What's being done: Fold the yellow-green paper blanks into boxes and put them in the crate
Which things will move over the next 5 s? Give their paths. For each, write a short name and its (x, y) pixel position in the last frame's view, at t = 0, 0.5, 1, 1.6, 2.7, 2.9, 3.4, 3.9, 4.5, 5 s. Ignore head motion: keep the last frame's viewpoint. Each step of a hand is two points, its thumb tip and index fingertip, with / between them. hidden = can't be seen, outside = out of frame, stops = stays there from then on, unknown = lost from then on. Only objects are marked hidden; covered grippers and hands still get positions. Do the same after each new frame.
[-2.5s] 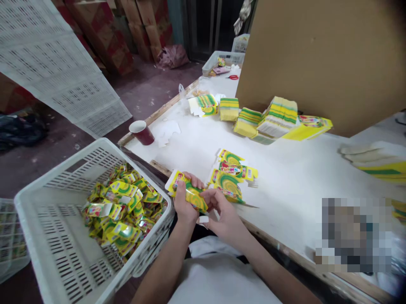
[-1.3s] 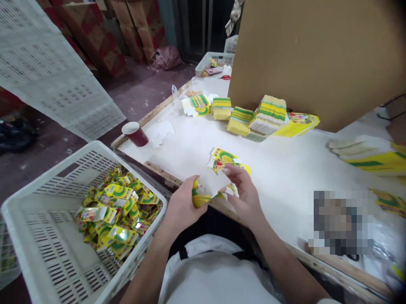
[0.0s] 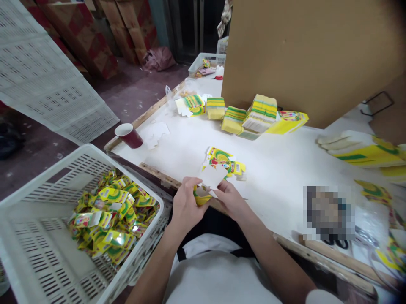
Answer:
yellow-green paper box blank: (217, 180) (217, 180) hidden hidden (215, 177) (193, 188) (182, 188) (202, 184) (211, 188) (205, 187)
left hand: (205, 196)/(199, 182) (206, 201)/(207, 188) (202, 196)/(199, 181) (199, 198)/(195, 181) (199, 194)/(192, 177) (173, 185)/(184, 170) (176, 179)/(189, 179) (192, 182)/(189, 177) (209, 199)/(205, 178) (212, 194)/(199, 170)
right hand: (209, 191)/(206, 187) (201, 199)/(198, 173) (214, 192)/(203, 180) (206, 197)/(201, 178) (227, 191)/(228, 181) (212, 201)/(214, 189) (198, 223)/(197, 201) (221, 188)/(220, 190) (224, 182)/(225, 171) (223, 182)/(222, 185)

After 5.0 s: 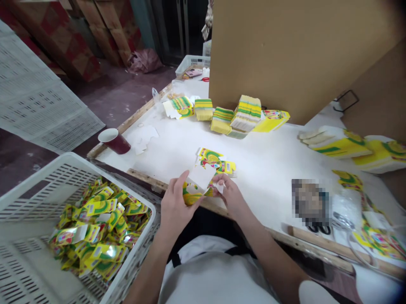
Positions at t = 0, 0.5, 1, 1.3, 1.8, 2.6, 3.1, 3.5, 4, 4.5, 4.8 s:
yellow-green paper box blank: (208, 176) (208, 176) (208, 176) (208, 176) hidden hidden (206, 179) (190, 182) (181, 186) (183, 196) (192, 195)
left hand: (203, 195)/(188, 171) (197, 190)/(182, 170) (199, 197)/(195, 187) (198, 198)/(197, 182) (195, 198)/(191, 181) (198, 200)/(193, 183) (152, 198)/(138, 186) (184, 190)/(188, 178) (187, 188)/(182, 181) (197, 202)/(175, 170) (203, 205)/(193, 186)
right hand: (212, 182)/(212, 184) (208, 194)/(206, 182) (198, 193)/(193, 185) (198, 201)/(192, 178) (210, 192)/(197, 187) (200, 199)/(196, 179) (223, 188)/(216, 178) (208, 198)/(209, 185) (198, 201)/(195, 189) (207, 189)/(196, 189) (207, 190)/(211, 164)

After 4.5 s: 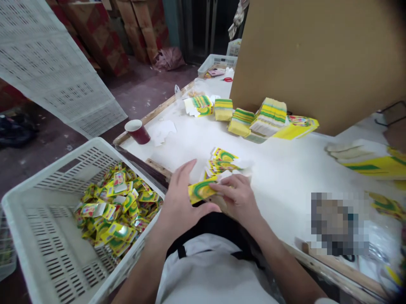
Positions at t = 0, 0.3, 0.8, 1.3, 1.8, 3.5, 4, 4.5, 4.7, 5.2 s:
yellow-green paper box blank: (205, 190) (211, 191) (219, 197) (219, 196) (215, 190) hidden (202, 184) hidden hidden hidden
bunch of flat yellow-green blanks: (223, 160) (223, 160) (223, 160) (223, 160) (223, 160) (223, 160) (223, 160) (223, 160) (223, 160) (228, 152)
left hand: (213, 200)/(196, 165) (216, 203)/(209, 184) (217, 205)/(219, 183) (212, 200)/(218, 182) (213, 197)/(211, 177) unknown
right hand: (222, 188)/(212, 187) (223, 189)/(231, 164) (223, 186)/(213, 176) (222, 185)/(219, 184) (223, 200)/(220, 189) unknown

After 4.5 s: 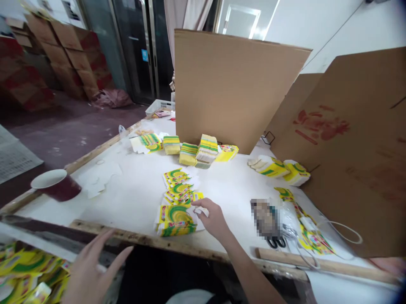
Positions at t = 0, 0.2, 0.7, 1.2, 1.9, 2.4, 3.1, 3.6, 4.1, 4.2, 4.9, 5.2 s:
yellow-green paper box blank: hidden hidden hidden hidden hidden hidden (180, 200) (180, 200) (180, 201) (186, 188) (131, 222) (132, 224)
yellow-green paper box blank: hidden hidden hidden hidden (179, 188) (182, 190) (189, 174) (176, 210) stops
bunch of flat yellow-green blanks: (179, 186) (179, 186) (178, 187) (180, 194) (176, 195) (178, 195) (189, 177) (176, 214) stops
left hand: (133, 247)/(123, 228) (158, 240)/(154, 223) (179, 240)/(191, 223) (180, 239)/(190, 223) (181, 235)/(188, 222) (181, 234)/(187, 222) (170, 230)/(162, 213) (172, 229)/(165, 214) (167, 227)/(157, 211) (162, 227)/(148, 212) (100, 240)/(133, 204) (102, 242)/(140, 208)
right hand: (199, 211)/(192, 204) (199, 201)/(191, 194) (175, 179)/(174, 174) (192, 208)/(183, 190) (185, 204)/(183, 188) (187, 200)/(185, 193) (198, 187)/(195, 179) (189, 203)/(186, 196) (187, 193)/(187, 189) (192, 185)/(192, 182) (168, 232)/(152, 222) (156, 241)/(159, 227)

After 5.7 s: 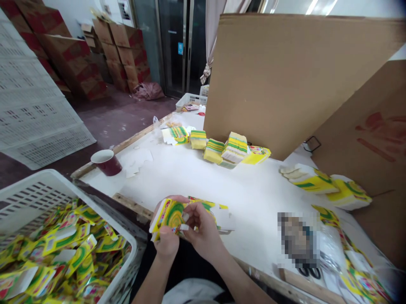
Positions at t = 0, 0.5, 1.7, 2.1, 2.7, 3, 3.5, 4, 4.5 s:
yellow-green paper box blank: (169, 216) (167, 217) (193, 197) (190, 210) (190, 211) (192, 210) (200, 212) (194, 215) (192, 213)
left hand: (164, 225)/(179, 202) (158, 215)/(175, 204) (174, 204)/(168, 193) (190, 219)/(183, 192) (197, 214)/(182, 188) (193, 213)/(187, 190) (196, 219)/(196, 196) (193, 221)/(191, 193) (188, 221)/(190, 200)
right hand: (183, 230)/(186, 216) (178, 236)/(187, 214) (212, 201)/(203, 198) (196, 218)/(189, 213) (204, 198)/(199, 204) (199, 207)/(196, 200) (198, 211)/(198, 206) (197, 220)/(187, 194) (200, 218)/(189, 205)

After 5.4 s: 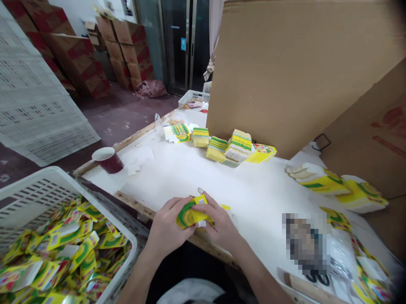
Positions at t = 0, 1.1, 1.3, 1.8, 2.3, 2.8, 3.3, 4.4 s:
yellow-green paper box blank: (201, 214) (201, 214) (201, 214) (203, 212) (203, 205) (171, 220) (190, 213) (203, 223)
right hand: (207, 222)/(192, 207) (225, 218)/(216, 206) (221, 228)/(209, 214) (222, 228)/(211, 213) (216, 224)/(216, 209) (188, 245)/(185, 226) (214, 215)/(204, 216) (196, 222)/(188, 200)

